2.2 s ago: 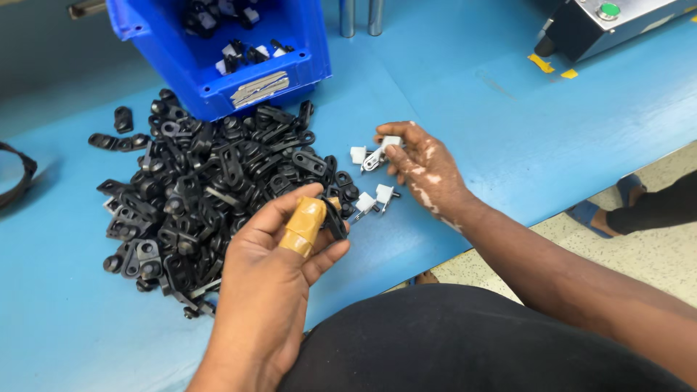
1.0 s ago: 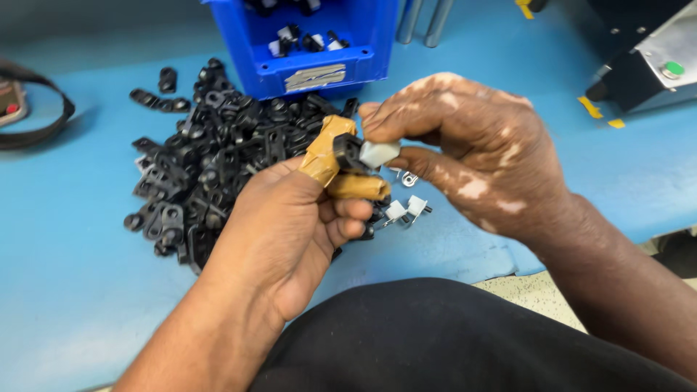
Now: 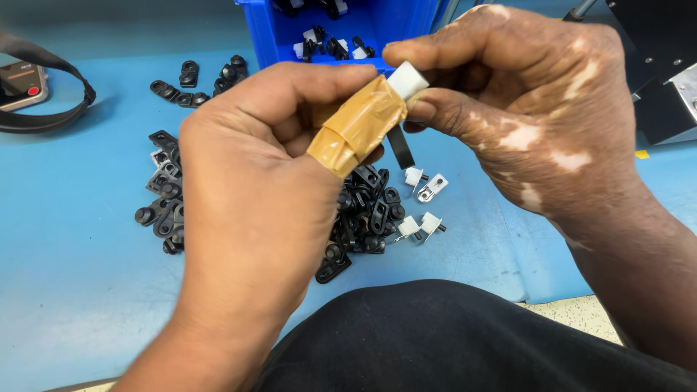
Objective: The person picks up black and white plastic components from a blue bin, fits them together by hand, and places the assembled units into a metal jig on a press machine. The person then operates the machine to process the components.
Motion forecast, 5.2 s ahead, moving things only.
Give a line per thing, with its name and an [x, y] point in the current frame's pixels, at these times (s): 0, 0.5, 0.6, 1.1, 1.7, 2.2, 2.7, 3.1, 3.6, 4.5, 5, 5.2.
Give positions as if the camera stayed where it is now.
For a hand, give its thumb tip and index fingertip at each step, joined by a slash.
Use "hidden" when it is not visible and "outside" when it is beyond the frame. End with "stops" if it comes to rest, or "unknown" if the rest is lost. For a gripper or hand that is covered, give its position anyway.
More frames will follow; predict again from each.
black slotted plastic link: [399, 144] [356, 134] [360, 141] [389, 95] [427, 73] [446, 83] [468, 93] [406, 112] hidden hidden hidden hidden
white block with metal tab: [406, 82] [383, 80] [392, 80] [438, 78] [489, 86] [473, 106] [476, 126] [394, 130] hidden hidden hidden hidden
left hand: [367, 123]/[375, 80] [333, 97]/[326, 64] [347, 118]/[340, 82] [370, 8]/outside [393, 79]/[373, 24] [437, 76]/[403, 0] [423, 74]/[416, 21] [327, 145]/[344, 133] [489, 244]/[507, 237] outside outside outside
right hand: [406, 105]/[406, 60] [376, 125]/[411, 56] [384, 133]/[427, 62] [402, 114]/[460, 52] [440, 96]/[471, 74] [456, 139]/[509, 80] [417, 171]/[514, 62] [362, 153]/[382, 92] [581, 260]/[581, 237] outside outside outside

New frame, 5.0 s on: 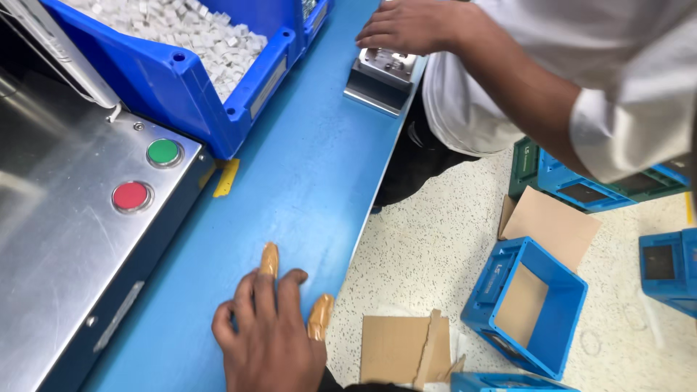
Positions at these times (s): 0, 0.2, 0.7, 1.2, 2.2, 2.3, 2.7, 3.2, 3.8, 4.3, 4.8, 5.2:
left hand: [319, 305]/[294, 274] [318, 296]/[294, 275] [314, 294]/[293, 286] [312, 295]/[292, 281] [311, 292]/[297, 274] [310, 293]/[298, 274] [323, 306]/[298, 275] [325, 306]/[298, 276] [322, 304]/[296, 280] [317, 322]/[295, 278] [323, 298]/[300, 267] [319, 305]/[299, 285]
right hand: [379, 33]/[354, 16] [382, 41]/[358, 41] [330, 181]/[355, 195] [330, 177]/[355, 184] [329, 185]/[354, 189] [329, 185]/[354, 189] [329, 186]/[354, 190] [330, 187]/[355, 190] [330, 188]/[356, 191] [332, 184]/[355, 188] [332, 180]/[356, 188] [329, 184]/[344, 190]

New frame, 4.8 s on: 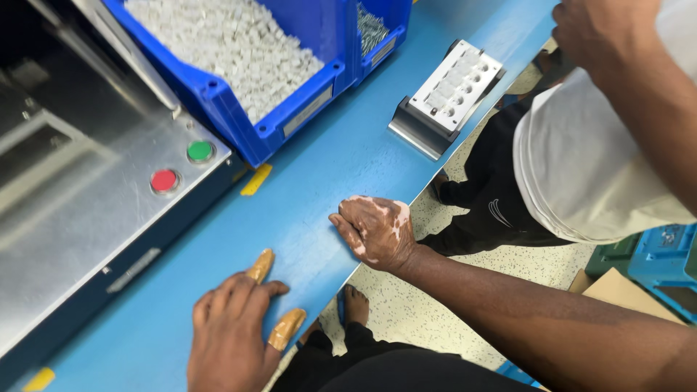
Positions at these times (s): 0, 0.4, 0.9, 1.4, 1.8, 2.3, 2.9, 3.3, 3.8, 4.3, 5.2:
left hand: [291, 319]/[282, 282] [281, 325]/[270, 299] outside outside outside outside outside outside outside outside outside
right hand: [334, 211]/[356, 226] [332, 214]/[348, 223] [294, 319]/[309, 322] outside outside outside [180, 367]/[179, 340] [260, 288]/[256, 270] [257, 286]/[255, 271] outside outside

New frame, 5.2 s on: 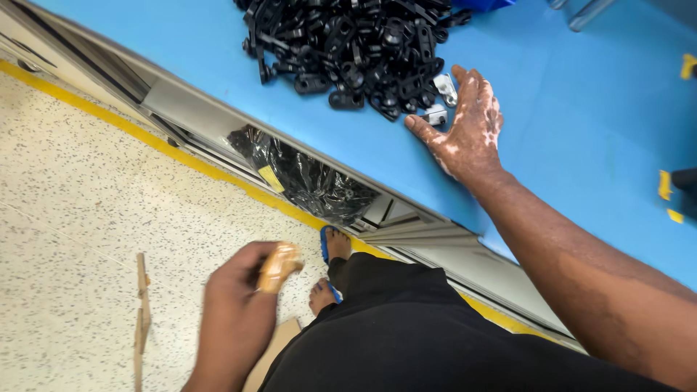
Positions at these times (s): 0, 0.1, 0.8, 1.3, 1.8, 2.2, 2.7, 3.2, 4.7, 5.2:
black slotted plastic link: hidden hidden [346, 35] [292, 16] outside outside outside outside hidden hidden
white block with metal tab: [445, 88] [446, 89] [464, 109] [467, 107] [466, 106] [459, 50] outside outside outside outside
left hand: [282, 267]/[291, 246] [319, 222]/[320, 192] [292, 49]/[318, 31] [240, 3]/[324, 18] outside outside outside outside outside outside
right hand: [411, 125]/[460, 72] [411, 111]/[453, 63] [448, 64]/[461, 62] [456, 60]/[471, 52] [469, 68]/[480, 70] outside outside outside outside outside

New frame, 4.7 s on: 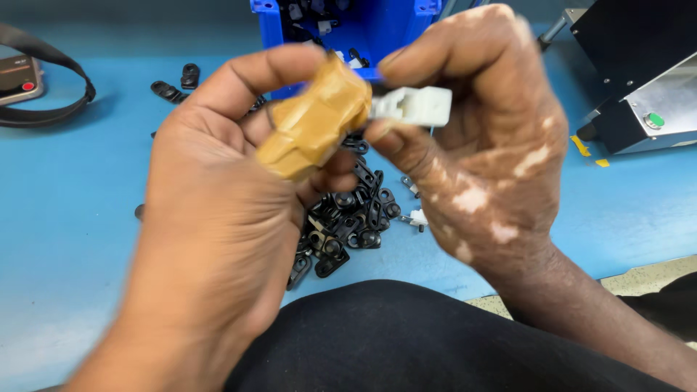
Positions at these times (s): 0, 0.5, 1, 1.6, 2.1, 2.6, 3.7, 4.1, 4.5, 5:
black slotted plastic link: hidden hidden [674, 94] [619, 69] [479, 203] hidden hidden hidden hidden hidden
white block with metal tab: [414, 107] [534, 119] outside [626, 98] [476, 218] hidden hidden hidden hidden hidden
black slotted plastic link: hidden hidden hidden hidden hidden hidden [462, 140] [467, 99] [473, 75] [463, 131]
white block with metal tab: [412, 185] [412, 185] [412, 185] [412, 185] [412, 185] [412, 185] [466, 104] [491, 87] [499, 77] [431, 81]
left hand: [332, 107]/[312, 50] [463, 107]/[429, 51] [657, 82]/[649, 2] [598, 73]/[574, 28] [410, 127]/[406, 97] [399, 166]/[401, 149] [445, 122]/[453, 122] [448, 118]/[463, 97] [465, 79]/[487, 90] [437, 114]/[437, 88]
right hand: [363, 136]/[407, 91] [508, 135]/[529, 101] [696, 134]/outside [576, 153]/[645, 70] [472, 253]/[451, 202] [461, 129]/[456, 89] [490, 124]/[485, 103] [525, 94]/[536, 72] [541, 95]/[554, 63] [465, 105]/[461, 73]

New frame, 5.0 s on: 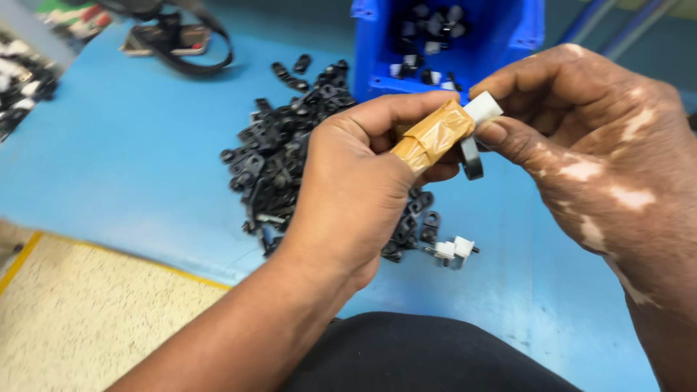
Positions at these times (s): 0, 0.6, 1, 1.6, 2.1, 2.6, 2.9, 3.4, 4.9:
black slotted plastic link: [470, 156] [439, 144] [514, 137] [587, 109] [605, 76] [608, 98] [609, 109] [611, 127] hidden
white block with metal tab: [482, 109] [468, 105] [559, 103] [659, 84] outside [673, 111] [621, 135] [610, 164] hidden
white block with metal tab: [464, 247] [464, 247] [464, 247] [464, 247] [464, 247] [464, 247] [464, 247] [464, 247] [486, 240]
left hand: [445, 129]/[459, 106] [402, 136]/[427, 87] [480, 120]/[498, 88] [529, 92]/[574, 37] [565, 58]/[600, 7] [622, 54]/outside [554, 117]/[569, 41] [584, 118]/[591, 64] [434, 179]/[442, 161]
right hand: [480, 130]/[485, 97] [452, 123]/[505, 70] [543, 133]/[603, 74] [644, 119]/[675, 88] [635, 97]/[648, 94] [611, 98]/[651, 88] [575, 124]/[640, 96] [545, 202]/[642, 148] [472, 265]/[480, 238]

